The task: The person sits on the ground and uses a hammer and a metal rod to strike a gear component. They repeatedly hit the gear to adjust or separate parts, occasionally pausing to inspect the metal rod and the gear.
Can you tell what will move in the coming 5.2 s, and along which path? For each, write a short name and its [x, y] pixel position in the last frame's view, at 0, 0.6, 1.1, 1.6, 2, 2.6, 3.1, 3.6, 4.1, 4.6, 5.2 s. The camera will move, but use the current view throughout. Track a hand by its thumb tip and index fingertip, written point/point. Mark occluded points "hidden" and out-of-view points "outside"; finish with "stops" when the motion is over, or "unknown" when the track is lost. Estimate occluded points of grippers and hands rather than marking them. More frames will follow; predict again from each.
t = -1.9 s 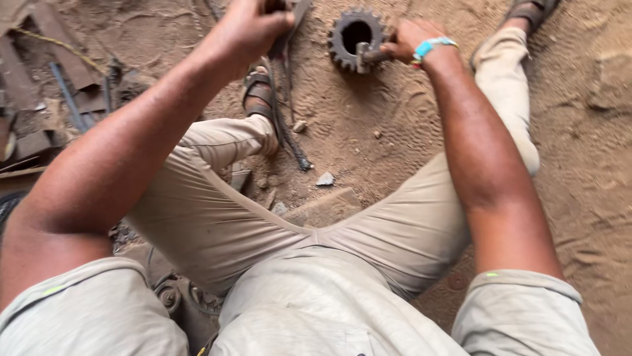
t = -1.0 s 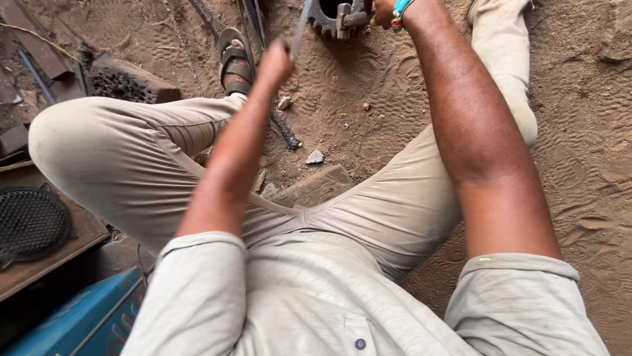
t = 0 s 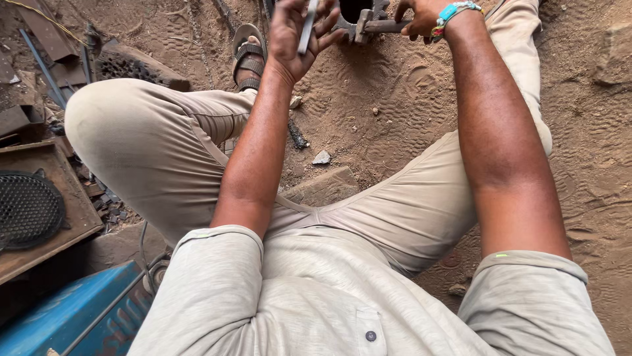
metal-handled hammer: [383, 27] [385, 29] [386, 30] [388, 31] [391, 35] [386, 29] [384, 32] [374, 49] [349, 57] [353, 52] [371, 55]
flat metal strip: [309, 20] [336, 33] [337, 33] [333, 46] [333, 50] outside outside [339, 25] [333, 24] [338, 22] [341, 29]
left hand: outside [351, 47]/[330, 7] [351, 75]/[335, 34] [336, 67]/[340, 76] [336, 75]/[334, 74] [330, 38]/[329, 40] [337, 46]/[341, 59] [327, 63]/[319, 69] [315, 60]/[310, 64] [315, 66]/[313, 66] [323, 73]/[326, 73]
right hand: [402, 33]/[396, 19] [407, 35]/[414, 38] [407, 40]/[407, 28] [409, 45]/[412, 36] [412, 55]/[416, 50] [399, 54]/[407, 44] [393, 59]/[401, 47] [362, 72]/[379, 52] [333, 63]/[337, 76] [342, 65]/[346, 80] [356, 72]/[360, 80]

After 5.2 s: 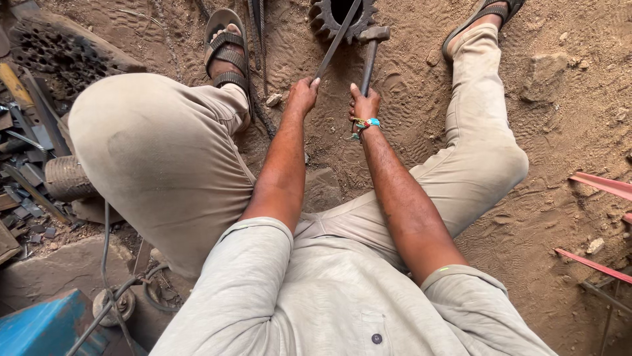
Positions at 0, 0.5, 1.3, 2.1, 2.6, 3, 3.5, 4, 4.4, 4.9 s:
metal-handled hammer: [368, 67] [371, 63] [408, 25] [390, 44] [478, 33] [392, 47] [446, 44] [394, 39] [408, 45] [432, 40]
flat metal strip: [338, 38] [344, 44] [341, 48] [339, 53] [339, 53] [340, 51] [336, 53] stops
left hand: [318, 79]/[318, 78] [319, 78]/[322, 90] [314, 79]/[307, 87] [312, 81]/[305, 92] [313, 78]/[307, 87] [311, 77]/[301, 89] [312, 75]/[305, 86] [311, 78]/[307, 87] [313, 74]/[308, 83] [311, 74]/[307, 90]
right hand: [352, 82]/[355, 90] [360, 75]/[357, 90] [390, 37]/[394, 31] [387, 46]/[381, 59] [463, 34]/[434, 31] [390, 60]/[372, 85] [418, 44]/[401, 46] [394, 47]/[376, 64] [407, 55]/[386, 60] [448, 41]/[420, 48]

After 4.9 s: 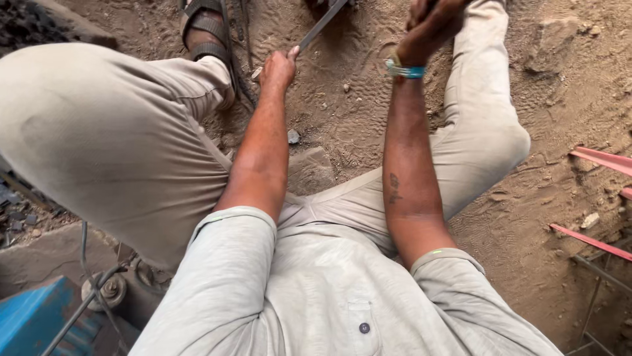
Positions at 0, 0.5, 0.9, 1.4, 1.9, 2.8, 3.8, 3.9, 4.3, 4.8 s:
metal-handled hammer: [431, 5] outside [371, 12] [377, 16] [392, 5] [370, 10] [372, 8] [390, 2] [359, 16] [403, 8]
left hand: [297, 47]/[294, 65] [296, 42]/[286, 58] [296, 45]/[287, 59] [301, 39]/[293, 51] [301, 40]/[291, 40] [303, 40]/[294, 50] [301, 50]/[295, 58] stops
right hand: [448, 5]/[416, 14] outside [370, 25]/[354, 56] [378, 27]/[359, 55] [391, 9]/[372, 31] [374, 17]/[359, 40] [368, 17]/[360, 39] [385, 1]/[375, 22] [345, 26]/[346, 53] [387, 12]/[379, 4]

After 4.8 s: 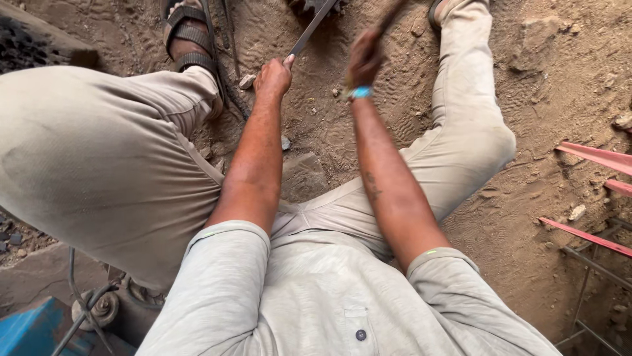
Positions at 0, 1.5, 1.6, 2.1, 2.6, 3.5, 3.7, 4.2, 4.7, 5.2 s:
metal-handled hammer: [391, 17] [374, 7] [349, 25] outside [359, 14] [344, 51] [341, 53] [342, 49] [366, 5] outside
flat metal strip: [313, 26] [322, 12] [320, 14] [320, 14] [320, 14] outside outside outside [290, 0] [293, 1]
left hand: [291, 55]/[286, 66] [294, 46]/[285, 58] [295, 45]/[286, 56] [293, 48]/[284, 61] [293, 45]/[283, 58] outside [290, 2]/[289, 21] [287, 27]/[287, 40] [284, 32]/[279, 37] [285, 37]/[285, 47]
right hand: [376, 22]/[367, 13] [360, 16]/[347, 37] [351, 31]/[336, 61] outside/[383, 4] [351, 24]/[340, 56] [333, 43]/[328, 71] [327, 48]/[322, 74] [331, 47]/[323, 59] [351, 24]/[345, 40] [338, 13]/[327, 36]

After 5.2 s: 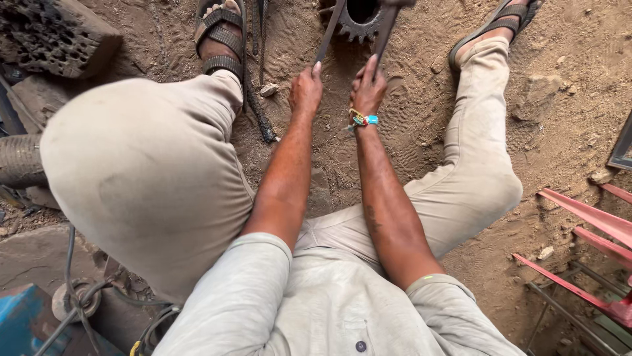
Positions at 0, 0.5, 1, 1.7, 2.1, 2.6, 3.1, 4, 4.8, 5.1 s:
metal-handled hammer: [383, 35] [364, 2] [361, 9] outside outside [381, 11] [398, 20] [370, 45] [368, 58] [431, 32]
left hand: [317, 61]/[313, 69] [317, 58]/[314, 74] [314, 61]/[314, 80] [312, 58]/[308, 76] [312, 58]/[311, 81] [312, 58]/[305, 75] [312, 56]/[311, 78] [310, 61]/[306, 74] [306, 62]/[302, 85] [304, 60]/[302, 80]
right hand: [376, 53]/[360, 71] [367, 13]/[359, 41] [355, 21]/[351, 47] [404, 16]/[386, 27] [389, 10]/[373, 43] [379, 26]/[365, 57] [393, 42]/[375, 61] [362, 60]/[354, 82] [359, 73]/[355, 92] [423, 58]/[407, 73]

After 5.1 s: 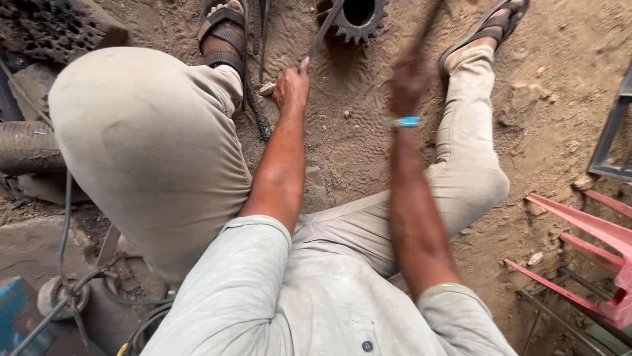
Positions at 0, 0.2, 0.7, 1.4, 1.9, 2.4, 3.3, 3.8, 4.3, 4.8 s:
metal-handled hammer: [429, 25] [403, 36] [360, 55] [373, 22] [379, 49] [410, 28] [483, 35] [411, 46] [358, 38] hidden
flat metal strip: [325, 26] [320, 31] [320, 29] [318, 32] [316, 34] [317, 33] [313, 38] [314, 40] [315, 36] [312, 40]
left hand: [306, 55]/[303, 76] [310, 44]/[309, 69] [303, 53]/[299, 79] [306, 48]/[302, 74] [306, 47]/[301, 72] [309, 41]/[306, 65] [307, 41]/[305, 65] stops
right hand: [421, 49]/[406, 66] [603, 50]/[562, 41] [349, 69]/[348, 87] [352, 29]/[363, 44] [362, 65]/[364, 78] [389, 15]/[393, 28] [410, 9]/[411, 22] [399, 37]/[406, 50] [347, 39]/[355, 52] [526, 19]/[508, 31]

